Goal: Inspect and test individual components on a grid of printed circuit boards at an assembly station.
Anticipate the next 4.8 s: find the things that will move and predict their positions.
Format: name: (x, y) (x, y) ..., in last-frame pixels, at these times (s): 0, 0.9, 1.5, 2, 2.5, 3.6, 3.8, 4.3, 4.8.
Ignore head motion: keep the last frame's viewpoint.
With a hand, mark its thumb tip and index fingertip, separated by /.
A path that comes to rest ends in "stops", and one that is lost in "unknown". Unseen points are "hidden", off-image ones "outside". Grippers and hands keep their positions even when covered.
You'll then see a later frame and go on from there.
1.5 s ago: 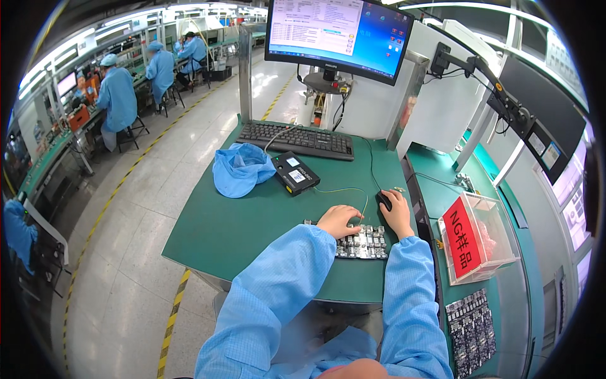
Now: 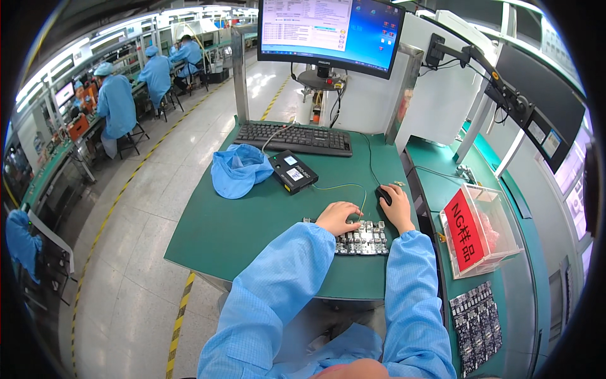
thin wire test probe: hidden (361, 212) (361, 212) (361, 212) (360, 211) (359, 211) (355, 205) (375, 216) (374, 216)

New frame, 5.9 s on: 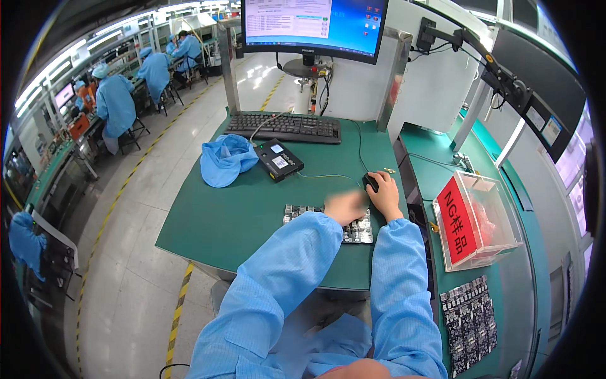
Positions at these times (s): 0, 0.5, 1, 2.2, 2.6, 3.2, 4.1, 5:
thin wire test probe: (362, 193) (363, 201) (357, 199) (346, 186) (342, 185) (339, 183) (336, 184) (343, 186)
circuit board panel with silver components: (329, 224) (329, 224) (322, 220) (313, 205) stops
dark circuit board panel: (471, 331) (471, 331) (471, 331) (472, 333) (471, 336) (473, 338) (476, 342) (476, 342)
left hand: (362, 215)/(358, 206) (364, 216)/(359, 208) (356, 210)/(352, 205) (345, 195)/(341, 189) (343, 194)/(339, 186) (340, 191)/(336, 185) (337, 188)/(333, 184) (344, 193)/(339, 188)
right hand: (368, 187)/(370, 173) (368, 250)/(385, 226) (348, 239)/(366, 220) (467, 317)/(482, 325) (463, 315)/(479, 321) (460, 316)/(475, 318) (458, 299)/(472, 305) (472, 309)/(471, 306)

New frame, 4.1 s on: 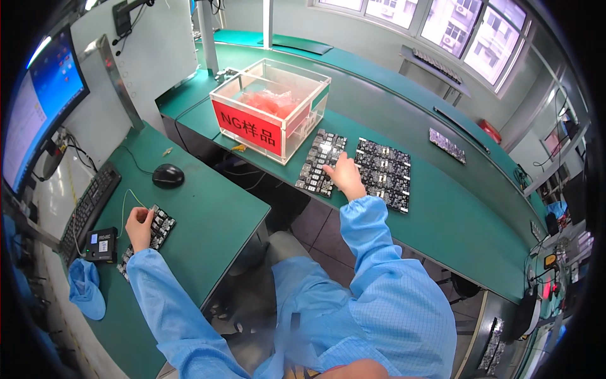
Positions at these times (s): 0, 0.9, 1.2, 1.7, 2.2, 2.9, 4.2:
circuit board panel with silver components: (322, 163) (319, 173) (290, 189) (206, 243) (203, 240) (198, 243) (198, 243)
right hand: (326, 167)/(343, 158) (343, 163)/(340, 161) (320, 174)/(316, 169) (225, 228)/(222, 229) (231, 230)/(226, 232) (191, 196)/(201, 199) (169, 182)/(159, 173)

